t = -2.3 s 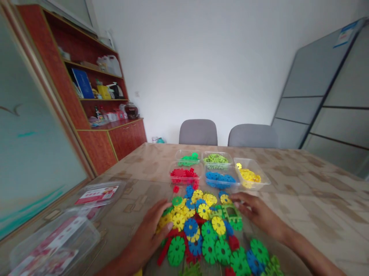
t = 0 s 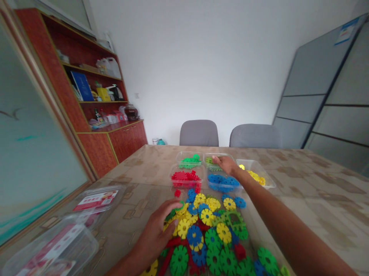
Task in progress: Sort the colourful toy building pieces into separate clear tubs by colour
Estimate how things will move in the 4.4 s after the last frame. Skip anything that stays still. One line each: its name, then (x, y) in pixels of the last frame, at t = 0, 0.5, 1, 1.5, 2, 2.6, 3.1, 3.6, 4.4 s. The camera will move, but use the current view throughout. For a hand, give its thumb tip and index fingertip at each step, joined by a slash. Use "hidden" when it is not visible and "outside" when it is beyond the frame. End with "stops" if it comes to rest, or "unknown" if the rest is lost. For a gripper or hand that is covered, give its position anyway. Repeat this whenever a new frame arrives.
bunch of yellow flower-shaped discs: hidden hidden hidden hidden hidden (182, 227) (190, 237) (203, 258) (198, 247)
right hand: (211, 162)/(212, 161) (221, 154)/(219, 164) (244, 213)/(252, 228) (232, 223)/(229, 229) (195, 243)/(192, 246) (184, 234)/(180, 222) (193, 244)/(186, 234) (211, 262)/(202, 264) (209, 243)/(204, 246)

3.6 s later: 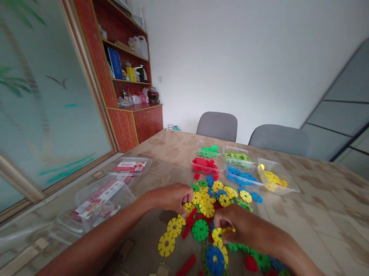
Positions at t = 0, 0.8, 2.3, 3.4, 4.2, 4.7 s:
yellow flower-shaped disc: (166, 245) (166, 245) (163, 252) hidden hidden hidden
yellow flower-shaped disc: (174, 227) (174, 227) (170, 237) hidden hidden hidden
bunch of yellow flower-shaped discs: (222, 231) (217, 222) (215, 217) (225, 197) (268, 178) hidden
left hand: (187, 219)/(189, 205) (173, 215)/(181, 212) (163, 248)/(175, 235) (212, 194)/(207, 193) (202, 187)/(198, 184) (202, 187)/(198, 187)
right hand: (229, 236)/(222, 235) (227, 222)/(224, 223) (219, 223)/(220, 218) (227, 196)/(224, 190) (272, 172)/(262, 168) (246, 174)/(246, 169)

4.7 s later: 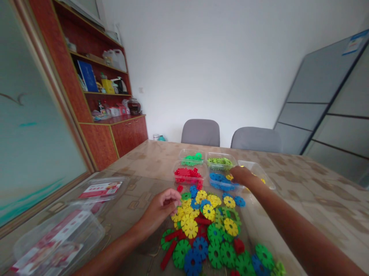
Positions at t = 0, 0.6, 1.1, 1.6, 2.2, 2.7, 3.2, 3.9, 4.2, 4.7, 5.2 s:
yellow flower-shaped disc: (229, 177) (236, 164) (235, 174) (246, 166) hidden hidden hidden hidden hidden hidden hidden
left hand: (183, 203)/(179, 202) (180, 203)/(179, 204) (180, 204)/(179, 204) (177, 201)/(177, 202) (175, 208)/(182, 205) (183, 213)/(189, 208) (185, 212)/(191, 210) (191, 219)/(203, 204) (190, 218)/(199, 212) (197, 225)/(210, 215) (199, 224)/(204, 223)
right hand: (229, 178)/(229, 174) (240, 168)/(239, 167) (238, 174)/(235, 176) (248, 166)/(245, 166) (242, 193)/(235, 194) (226, 210)/(216, 207) (223, 208)/(214, 209) (221, 212)/(208, 203) (212, 218)/(203, 210) (227, 203)/(221, 209) (226, 214)/(226, 223)

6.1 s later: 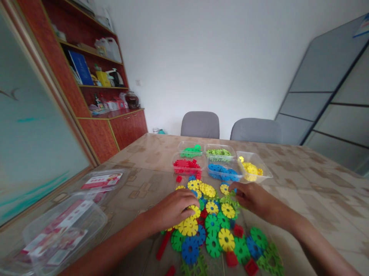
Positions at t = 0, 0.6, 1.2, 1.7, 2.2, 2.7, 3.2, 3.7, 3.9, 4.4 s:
light green square lattice piece: (194, 267) (194, 267) (194, 267) (194, 267) (194, 267) (194, 267) (194, 267) (194, 267) (194, 267) outside
left hand: (197, 212)/(199, 212) (195, 212)/(200, 211) (196, 212)/(199, 212) (193, 207)/(199, 206) (191, 210)/(198, 209) (205, 199)/(212, 199) (208, 202)/(208, 202) (217, 200)/(215, 198) (220, 206)/(217, 203) outside
right hand: (237, 196)/(235, 200) (236, 193)/(235, 197) (242, 203)/(236, 205) (234, 197)/(230, 199) (239, 213)/(234, 206) (240, 209)/(230, 207) (245, 217)/(230, 210) (236, 207)/(232, 205) (237, 209)/(234, 208) (239, 221)/(231, 211)

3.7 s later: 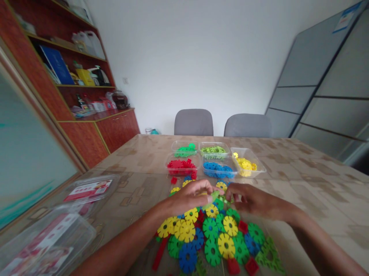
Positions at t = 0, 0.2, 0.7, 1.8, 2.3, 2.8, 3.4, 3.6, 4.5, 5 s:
light green square frame piece: (228, 201) (228, 202) (228, 207) (229, 210) (230, 212) (227, 206) (227, 205) (228, 206) (224, 219) (223, 217)
light green square lattice piece: (197, 269) (197, 269) outside hidden hidden (196, 269) (196, 267) (195, 270) (199, 262) (197, 259)
left hand: (213, 202)/(211, 199) (216, 207)/(214, 205) outside unknown
right hand: (233, 206)/(228, 204) (234, 208)/(231, 206) (237, 219)/(228, 210) (239, 218)/(225, 204) (238, 228)/(224, 208) (236, 219)/(223, 201) (236, 217)/(222, 200) (235, 218)/(222, 200) (229, 234)/(217, 205) (228, 232)/(214, 203)

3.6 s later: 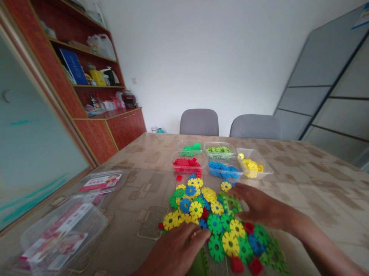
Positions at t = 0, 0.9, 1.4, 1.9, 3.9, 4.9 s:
light green square frame piece: (232, 205) (228, 217) (227, 215) hidden hidden hidden
light green square lattice piece: (199, 263) (203, 257) (201, 253) (195, 256) (204, 244) (211, 222)
left hand: (203, 274)/(209, 239) (191, 255)/(192, 259) (190, 248)/(204, 234) (184, 216)/(190, 215) (169, 257)/(185, 219) (190, 200)/(197, 184)
right hand: (239, 217)/(226, 198) (234, 232)/(221, 204) (232, 229)/(219, 201) (204, 260)/(194, 238) (208, 255)/(198, 229) (215, 243)/(203, 214)

